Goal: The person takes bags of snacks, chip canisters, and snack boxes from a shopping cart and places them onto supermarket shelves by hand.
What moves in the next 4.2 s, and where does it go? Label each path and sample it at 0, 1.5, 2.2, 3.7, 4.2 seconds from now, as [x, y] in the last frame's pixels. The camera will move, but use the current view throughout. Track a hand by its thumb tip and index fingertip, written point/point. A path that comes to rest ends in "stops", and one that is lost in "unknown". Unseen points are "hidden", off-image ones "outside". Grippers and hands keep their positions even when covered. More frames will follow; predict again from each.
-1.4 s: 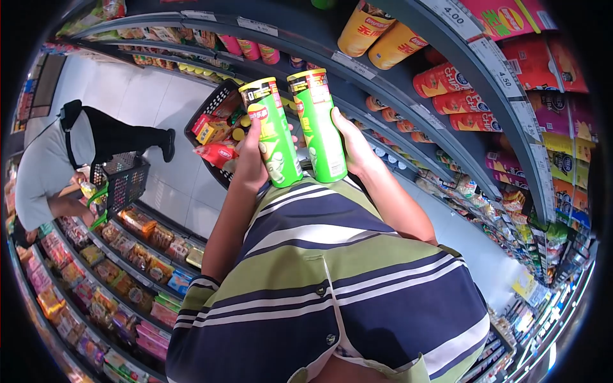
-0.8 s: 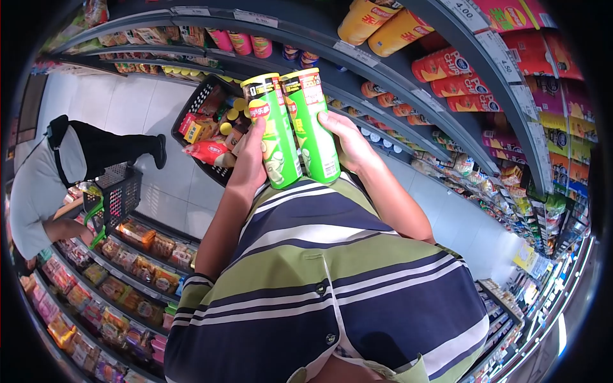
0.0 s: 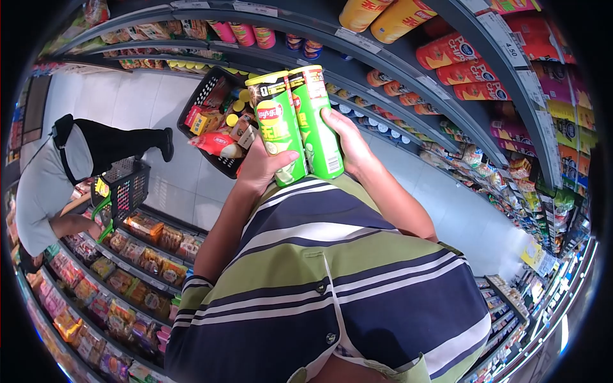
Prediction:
green Lay's chip canister: [278, 127] [270, 106] [267, 113] outside outside
green Lay's chip canister: [317, 123] [322, 99] [317, 105] outside outside
left hand: [297, 154]/[288, 121] [258, 105]/[277, 99] [270, 116]/[274, 106] outside outside
right hand: [323, 111]/[308, 110] [334, 93]/[308, 94] [334, 95]/[305, 98] outside outside

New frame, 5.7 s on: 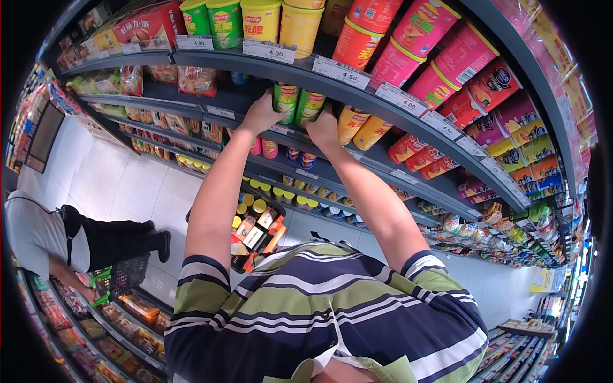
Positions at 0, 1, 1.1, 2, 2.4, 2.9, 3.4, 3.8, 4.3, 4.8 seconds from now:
black shopping cart with orange handle: [247, 222] [247, 222] [247, 222] [240, 222] [244, 226] [246, 224] [227, 230] [213, 225] [206, 227] [207, 227]
tan Q cake box: [245, 228] [245, 228] [245, 228] [247, 229] [248, 230] [248, 231] [239, 228] [231, 228] stops
dark green and white Orion pie box: [253, 237] [253, 237] [253, 237] [255, 238] [257, 238] [258, 237] [247, 234] [241, 231] stops
left hand: [286, 114]/[277, 91] [269, 115]/[264, 101] [255, 136]/[251, 129] [277, 248]/[267, 253] [278, 248]/[268, 254] [278, 243]/[268, 251] [273, 233]/[264, 243] [265, 224]/[258, 235] [259, 220]/[253, 231] [257, 227]/[252, 229]
right hand: [302, 123]/[321, 107] [317, 193]/[321, 176] [325, 207]/[328, 194] [323, 213]/[323, 212] [364, 243]/[366, 243] [350, 241]/[349, 240] [345, 230]/[346, 231] [324, 228]/[326, 228] stops

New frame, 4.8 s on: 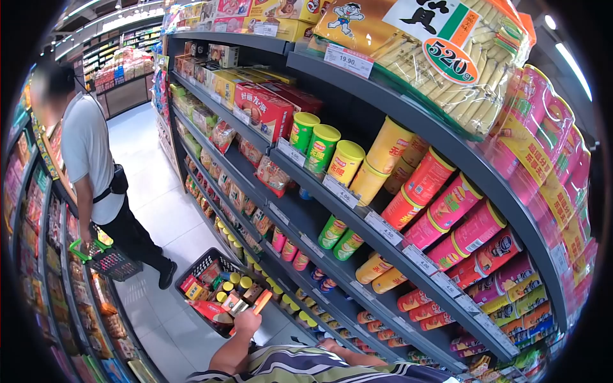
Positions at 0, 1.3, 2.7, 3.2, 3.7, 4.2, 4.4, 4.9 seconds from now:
black shopping cart with orange handle: [220, 290] [208, 280] [184, 235] [184, 217] [176, 204] [167, 198] [165, 196] [157, 195]
tan Q cake box: [231, 301] [214, 291] [186, 242] [185, 223] [178, 208] [171, 197] [168, 195] [158, 191]
dark green and white Orion pie box: [239, 308] [221, 299] [188, 250] [188, 230] [181, 214] [173, 203] [171, 200] [161, 196]
left hand: [258, 315]/[252, 314] [243, 307]/[238, 306] [201, 267]/[198, 267] [195, 249]/[192, 252] [189, 232]/[186, 235] [182, 219]/[179, 223] [180, 215]/[177, 218] [178, 209]/[175, 212]
right hand: [313, 348]/[315, 346] [308, 348]/[311, 345] [260, 297]/[263, 297] [255, 272]/[259, 273] [247, 260]/[250, 262] [237, 252]/[243, 255] [224, 234]/[228, 236] [213, 235]/[217, 236]

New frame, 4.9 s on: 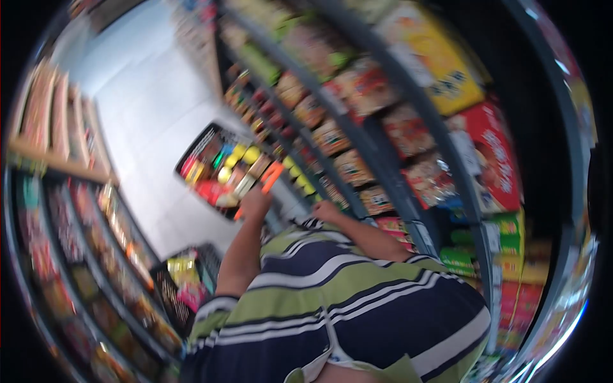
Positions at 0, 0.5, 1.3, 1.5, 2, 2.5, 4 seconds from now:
black shopping cart with orange handle: [227, 170] [206, 160] [180, 117] [178, 111] [176, 107] [183, 124] [183, 124]
tan Q cake box: [238, 178] [214, 170] [183, 127] [180, 120] [178, 115] [190, 132] [195, 131]
dark green and white Orion pie box: [246, 186] [224, 177] [189, 137] [186, 130] [183, 126] hidden [195, 150]
left hand: [269, 192]/[262, 193] [253, 180]/[249, 181] [200, 152]/[195, 153] [194, 152]/[189, 153] [189, 131]/[185, 146] [206, 137]/[204, 131] [194, 133]/[179, 140]
right hand: [313, 214]/[314, 213] [301, 205]/[303, 202] [270, 173]/[281, 179] [268, 183]/[277, 192] [250, 185]/[257, 194] [243, 202]/[247, 209] [230, 197]/[234, 203]

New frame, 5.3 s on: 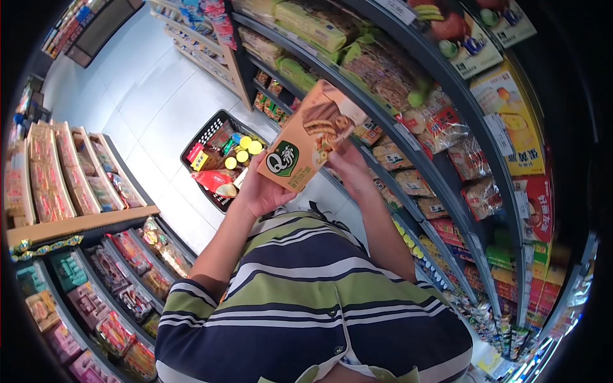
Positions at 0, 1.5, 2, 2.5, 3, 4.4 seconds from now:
tan Q cake box: [311, 135] [348, 171] [313, 138] outside hidden outside
left hand: [266, 151]/[296, 156] [304, 149]/[312, 161] [245, 117]/[269, 121] [256, 158]/[248, 157] [258, 183]/[251, 181] [252, 188]/[247, 189]
right hand: [328, 153]/[328, 132] [384, 185]/[382, 161] [358, 159]/[356, 133] outside unknown

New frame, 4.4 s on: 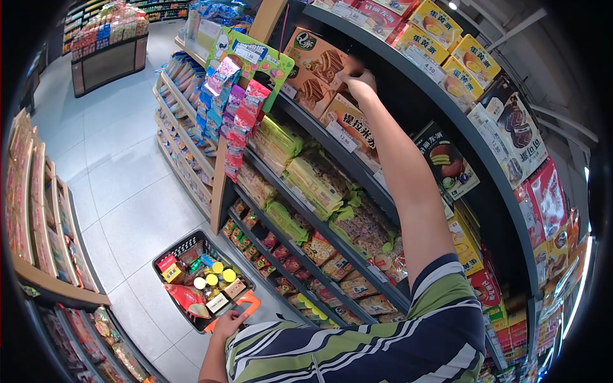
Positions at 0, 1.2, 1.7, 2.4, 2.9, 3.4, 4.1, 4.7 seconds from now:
dark green and white Orion pie box: [217, 303] [217, 303] [217, 303] [215, 296] [218, 296] [214, 297] [283, 245] [346, 250]
left hand: [246, 317]/[237, 316] [246, 316]/[238, 317] [246, 314]/[239, 315] [221, 295]/[204, 299] [225, 293]/[207, 297] [221, 294]/[206, 299] [272, 278]/[257, 263] [335, 296]/[327, 271]
right hand: [341, 75]/[351, 70] [338, 105]/[358, 92] [302, 316]/[304, 310] [308, 332]/[306, 332] [307, 346]/[309, 346] [302, 338]/[303, 337] [307, 283]/[315, 256] [342, 277]/[357, 258]

